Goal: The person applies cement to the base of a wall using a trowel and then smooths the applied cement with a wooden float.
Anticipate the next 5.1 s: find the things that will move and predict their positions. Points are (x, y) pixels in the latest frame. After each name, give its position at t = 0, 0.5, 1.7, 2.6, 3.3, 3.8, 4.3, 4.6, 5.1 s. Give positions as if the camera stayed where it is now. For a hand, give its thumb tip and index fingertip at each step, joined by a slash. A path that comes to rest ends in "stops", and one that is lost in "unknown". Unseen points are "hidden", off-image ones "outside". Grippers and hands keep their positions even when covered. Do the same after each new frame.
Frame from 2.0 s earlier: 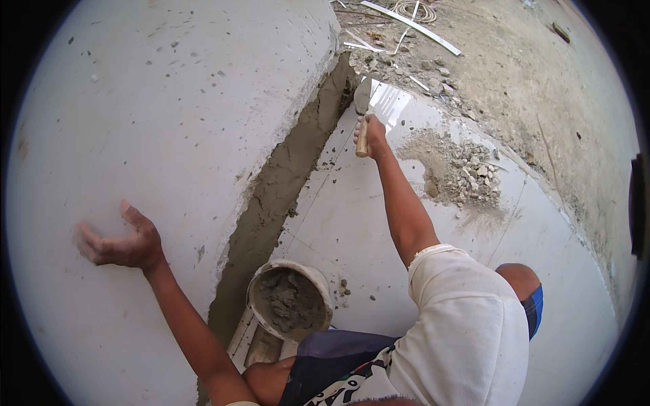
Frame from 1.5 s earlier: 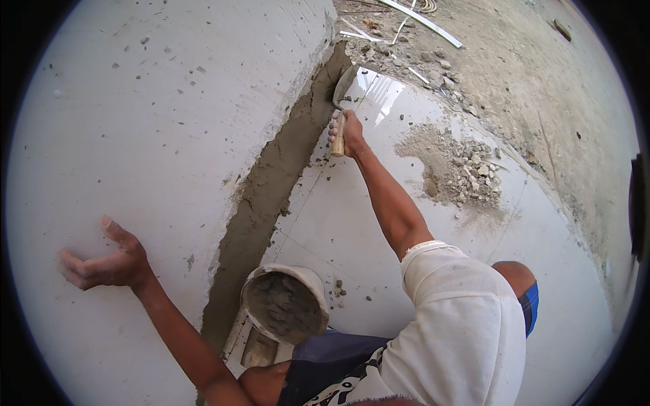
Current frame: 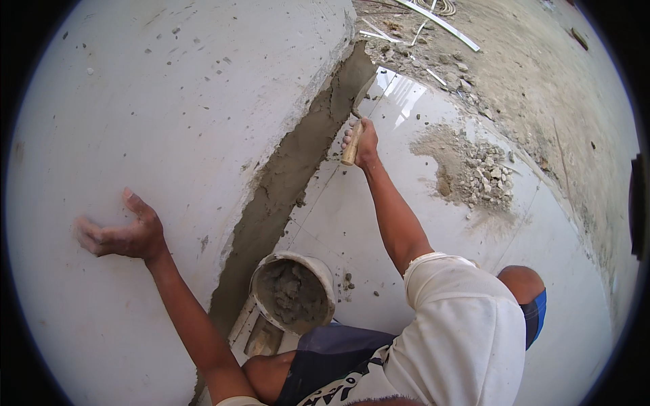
metal trowel with wooden handle: (361, 97) (338, 112) (315, 138) (305, 159) (252, 221) (279, 271) (323, 297) (309, 279) (306, 279)
left hand: (127, 186)/(85, 215) (129, 187)/(85, 216) (130, 187)/(86, 215) (124, 194)/(86, 221) (194, 247)/(161, 241) (272, 303)/(285, 301) (274, 304)/(289, 306) stops
right hand: (361, 118)/(349, 125) (340, 128)/(329, 140) (319, 156)/(307, 170) (302, 180)/(291, 192) (297, 243)/(304, 236) (293, 269)/(293, 264) (332, 301)/(335, 287) (325, 266)/(316, 267) (323, 251)/(311, 256)

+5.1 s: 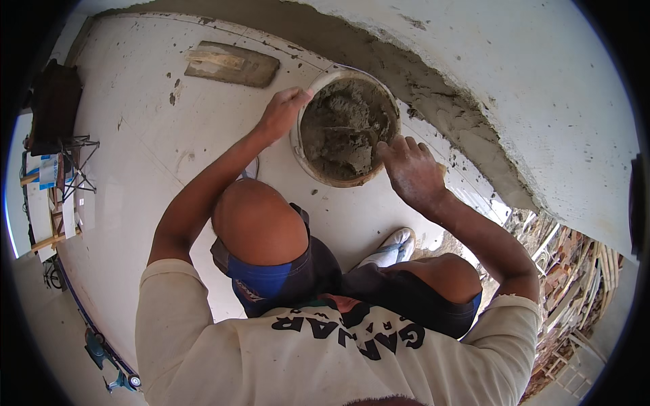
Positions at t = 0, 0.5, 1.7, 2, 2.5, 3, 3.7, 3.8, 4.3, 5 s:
metal trowel with wooden handle: (362, 135) (386, 157) (355, 180) (436, 111) (418, 120) (427, 108) (418, 113) (408, 109) (394, 91) (425, 105)
white bucket of cement: (345, 128) (352, 136) (231, 147) (220, 156) stops
left hand: (312, 91)/(309, 107) (303, 110)/(301, 129) (182, 146)/(195, 144) (161, 164)/(165, 170) (251, 141)/(249, 137) (289, 167)/(290, 167) (307, 203)/(302, 196) stops
right hand: (398, 161)/(393, 147) (426, 173)/(425, 162) (408, 195)/(411, 200) (458, 140)/(461, 148) (420, 156)/(431, 153) (445, 144)/(456, 143) (421, 147)/(432, 141) (414, 143)/(423, 137) (406, 118)/(416, 115) (422, 133)/(434, 130)

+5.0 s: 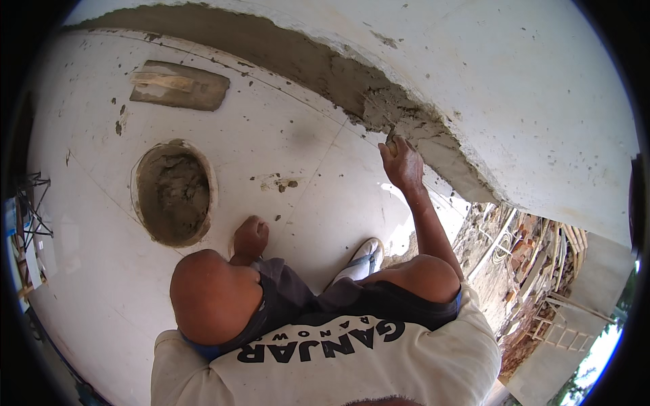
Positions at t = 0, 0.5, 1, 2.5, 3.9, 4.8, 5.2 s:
metal trowel with wooden handle: (382, 117) (377, 115) (390, 110) (371, 107) (377, 137) (417, 126) (400, 114)
right hand: (381, 146)/(392, 140) (373, 149)/(382, 145) (393, 142)/(403, 139) (374, 133)/(383, 127) (383, 167)/(391, 161) (415, 156)/(425, 152) (404, 151)/(414, 146)

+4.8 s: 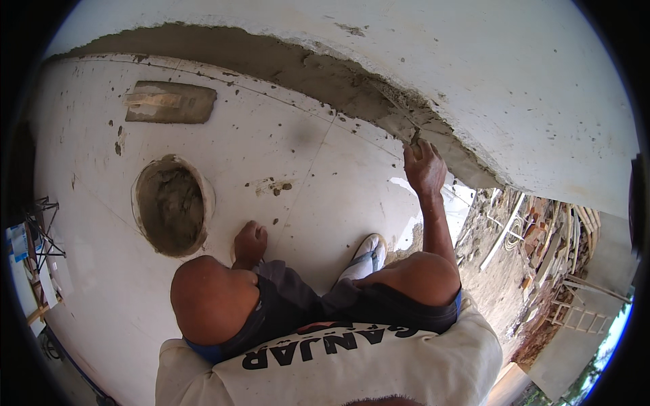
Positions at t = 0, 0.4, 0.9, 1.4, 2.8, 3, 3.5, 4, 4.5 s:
metal trowel with wooden handle: (405, 115) (387, 104) (424, 115) (321, 88) (370, 113) (382, 107) (350, 108) (293, 86) (316, 77)
right hand: (407, 146)/(418, 141) (395, 142)/(406, 136) (416, 150)/(426, 146) (326, 111)/(338, 101) (373, 140)/(384, 139) (387, 140)/(397, 138) (355, 135)/(366, 128) (305, 106)/(315, 106) (319, 108)/(331, 101)

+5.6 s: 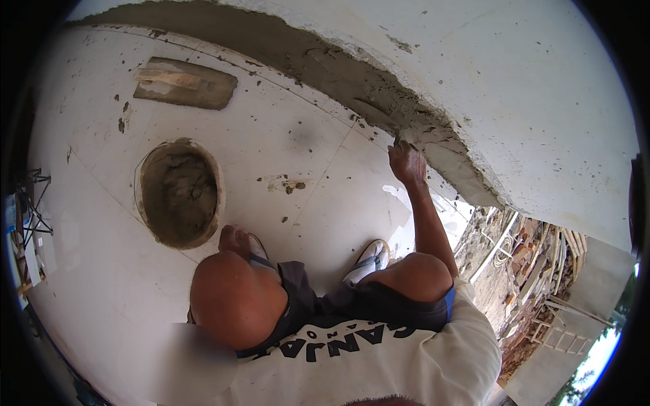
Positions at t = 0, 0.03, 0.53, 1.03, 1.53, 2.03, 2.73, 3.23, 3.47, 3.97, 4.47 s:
metal trowel with wooden handle: (383, 116) (388, 116) (339, 103) (229, 156) (232, 196) (270, 189) (380, 138) (360, 130) (365, 131) (394, 156) (426, 162)
white bucket of cement: (182, 194) (182, 194) (182, 193) (189, 189) (205, 174) (190, 180) (181, 189) stops
left hand: (245, 225)/(243, 218) (242, 225)/(239, 218) (145, 225)/(157, 212) (152, 215)/(160, 210) (154, 193)/(161, 189) (140, 202)/(146, 196) (135, 212)/(130, 213) (147, 176)/(137, 174) (153, 169)/(144, 167) (179, 125)/(169, 117) (225, 45)/(211, 26)
right hand: (393, 148)/(401, 146) (396, 149)/(404, 148) (360, 154)/(369, 139) (267, 152)/(267, 144) (258, 198)/(259, 185) (318, 207)/(316, 185) (404, 165)/(406, 166) (381, 150)/(383, 148) (385, 153)/(388, 151) (417, 188)/(422, 179) (447, 189)/(448, 189)

